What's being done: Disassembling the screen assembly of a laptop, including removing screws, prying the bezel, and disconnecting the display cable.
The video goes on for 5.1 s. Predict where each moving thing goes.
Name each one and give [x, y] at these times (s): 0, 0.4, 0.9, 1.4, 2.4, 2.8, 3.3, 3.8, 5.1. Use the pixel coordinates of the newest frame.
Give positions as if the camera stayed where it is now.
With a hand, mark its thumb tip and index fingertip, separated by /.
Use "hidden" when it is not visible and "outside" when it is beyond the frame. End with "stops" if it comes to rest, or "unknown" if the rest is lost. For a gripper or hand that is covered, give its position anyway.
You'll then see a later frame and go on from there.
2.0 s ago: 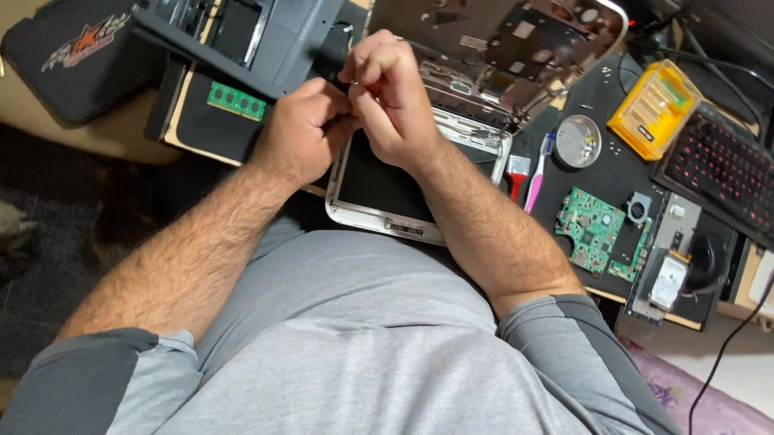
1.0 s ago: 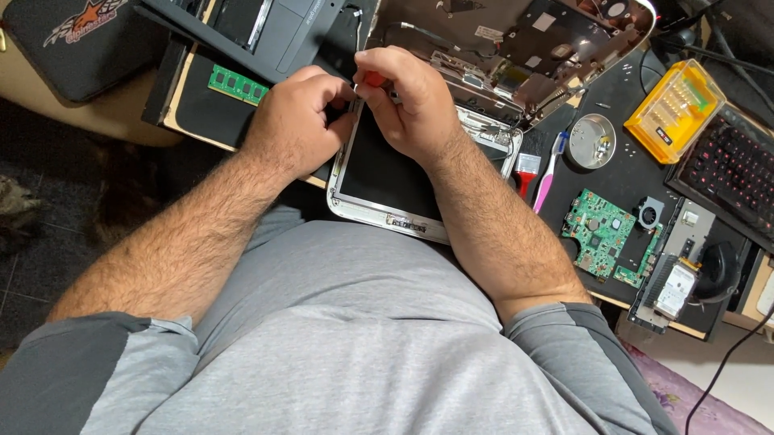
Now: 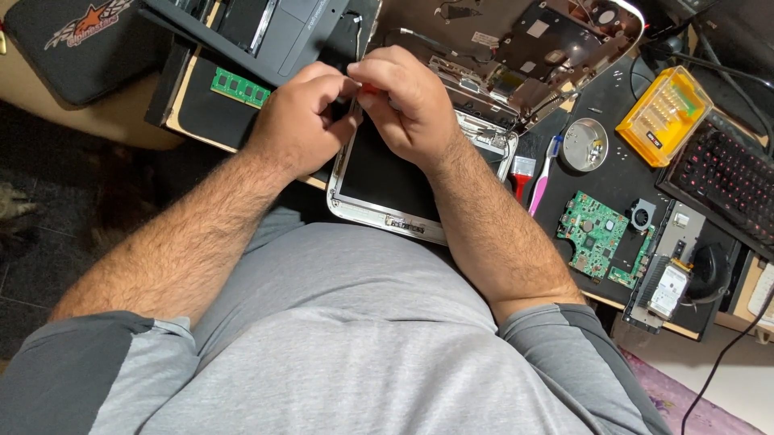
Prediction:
orange-handled screwdriver: [369, 89] [375, 87] [376, 93] [376, 94] [375, 95] [379, 97] [379, 95] [376, 93] [385, 74]
left hand: [356, 115]/[359, 98] [371, 94]/[370, 98] [382, 97]/[356, 95] [383, 106]/[362, 94] [386, 104]/[360, 96] [381, 102]/[355, 104] [378, 96]/[352, 99] [382, 103]/[357, 92] [348, 108]/[357, 104]
right hand: [365, 90]/[353, 71] [380, 79]/[358, 55] [366, 91]/[357, 68] [367, 101]/[353, 73] [369, 98]/[356, 69] [375, 100]/[356, 77] [368, 100]/[357, 78] [370, 97]/[353, 74] [387, 80]/[375, 47]

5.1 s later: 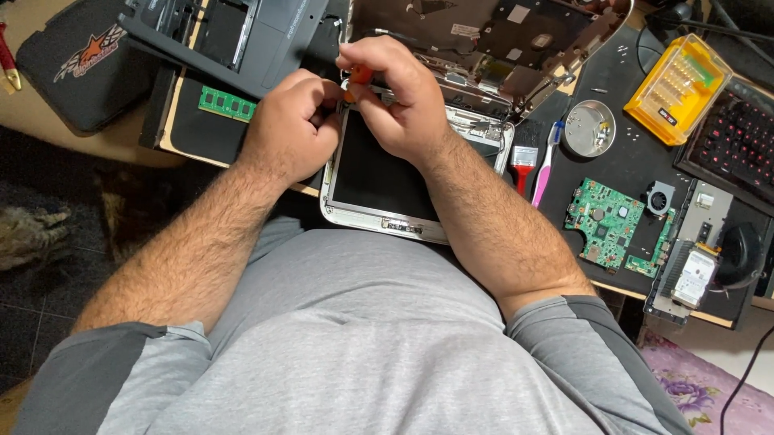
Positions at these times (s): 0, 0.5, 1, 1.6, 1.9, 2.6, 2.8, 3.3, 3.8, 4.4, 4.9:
orange-handled screwdriver: [359, 79] [363, 78] [361, 79] [368, 78] [369, 76] [358, 116] [353, 119] [353, 118] [354, 124] [677, 82] [647, 64]
left hand: [331, 114]/[340, 109] [340, 115]/[340, 113] [334, 117]/[338, 115] [343, 111]/[343, 109] [345, 113]/[343, 112] [336, 107]/[343, 116] [332, 106]/[340, 118] [332, 106]/[336, 124] [344, 112]/[345, 123] [357, 135]/[358, 130] [355, 133]/[354, 129]
right hand: [364, 83]/[343, 53] [370, 83]/[349, 53] [364, 83]/[346, 58] [370, 79]/[358, 53] [371, 78]/[360, 52] [328, 119]/[329, 109] [325, 122]/[330, 109] [340, 111]/[340, 107] [342, 118]/[350, 114] [669, 80]/[659, 77] [639, 68]/[635, 62]

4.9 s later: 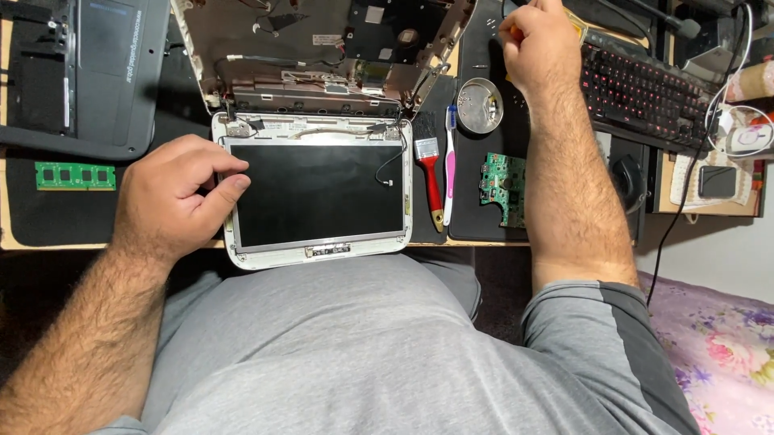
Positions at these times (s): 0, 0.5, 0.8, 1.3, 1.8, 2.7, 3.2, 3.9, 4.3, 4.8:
orange-handled screwdriver: [514, 35] [501, 34] [516, 60] [562, 140] [451, 136] [448, 136] [450, 134] [450, 142] [443, 146] hidden
left hand: [244, 174]/[242, 169] [241, 171]/[241, 170] [243, 173]/[242, 172] [250, 173]/[248, 169] [322, 221]/[328, 200] [403, 148]/[396, 139] [403, 148]/[398, 138] [428, 148]/[428, 140] [429, 149]/[428, 141] [428, 146]/[418, 136]
right hand: [508, 39]/[504, 35] [496, 35]/[494, 30] [499, 32]/[499, 25] [541, 138]/[559, 128] [437, 134]/[445, 123] [434, 135]/[443, 123] [435, 133]/[439, 122] [438, 144]/[448, 120] [447, 144]/[433, 123] [442, 146]/[433, 130]

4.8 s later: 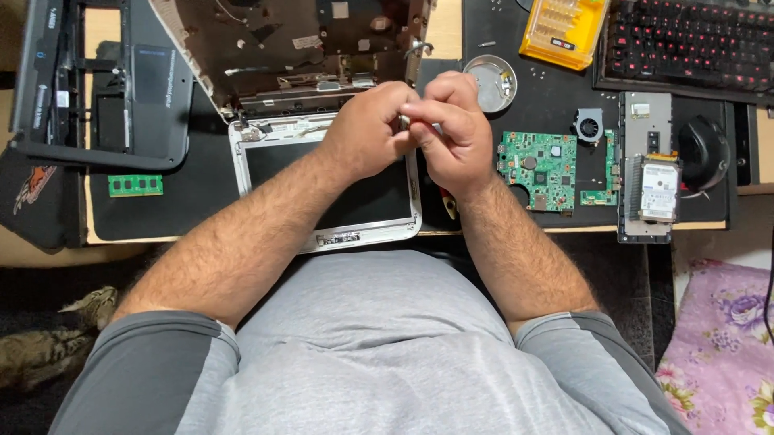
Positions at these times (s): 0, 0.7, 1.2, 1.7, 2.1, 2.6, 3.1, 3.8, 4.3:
left hand: [423, 130]/[410, 121] [414, 131]/[416, 122] [419, 134]/[412, 120] [419, 133]/[420, 121] [418, 131]/[422, 120] [415, 132]/[421, 129] [418, 135]/[413, 128] [419, 133]/[420, 119] [408, 137]/[415, 117]

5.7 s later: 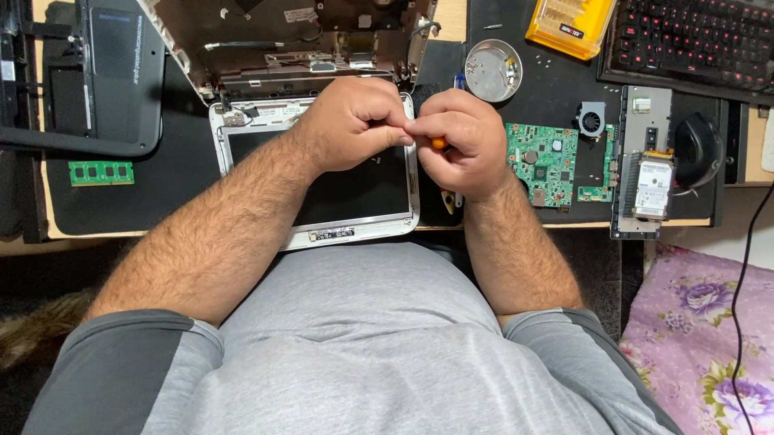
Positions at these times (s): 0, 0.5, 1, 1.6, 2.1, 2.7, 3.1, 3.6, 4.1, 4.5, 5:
orange-handled screwdriver: [438, 143] [433, 149] outside outside [490, 122] [231, 244] [232, 238] [210, 261] hidden hidden hidden
left hand: [417, 138]/[408, 139] [415, 136]/[406, 138] [403, 120]/[398, 126] [403, 122]/[399, 129] [313, 93]/[315, 97] [240, 237]/[232, 227] [243, 238]/[236, 230] [236, 241]/[230, 233] [239, 233]/[226, 247] [246, 233]/[214, 240] [250, 236]/[219, 240]
right hand: [416, 133]/[407, 128] [409, 131]/[412, 132] outside outside [469, 122]/[466, 98] [228, 257]/[204, 226] [226, 251]/[207, 225] [205, 268]/[184, 246] [185, 284]/[136, 273] [188, 277]/[153, 267] [205, 271]/[168, 265]

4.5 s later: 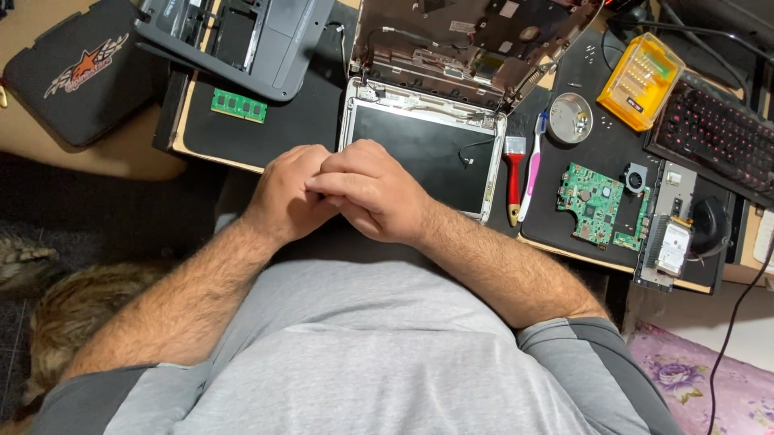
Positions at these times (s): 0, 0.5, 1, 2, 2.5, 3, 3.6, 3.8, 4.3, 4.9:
left hand: [348, 189]/[318, 187] [346, 193]/[320, 189] [351, 198]/[323, 190] [342, 195]/[329, 200] [337, 198]/[319, 199] [343, 200]/[331, 191] [337, 202]/[328, 180] [332, 202]/[332, 188] [335, 203]/[333, 190] [336, 191]/[332, 189]
right hand: [327, 201]/[301, 183] [339, 200]/[311, 186] [333, 206]/[310, 188] [337, 202]/[312, 185] [327, 206]/[304, 194] [333, 202]/[316, 186] [339, 193]/[320, 168] [352, 183]/[335, 159] [352, 187]/[336, 166] [358, 187]/[342, 169]

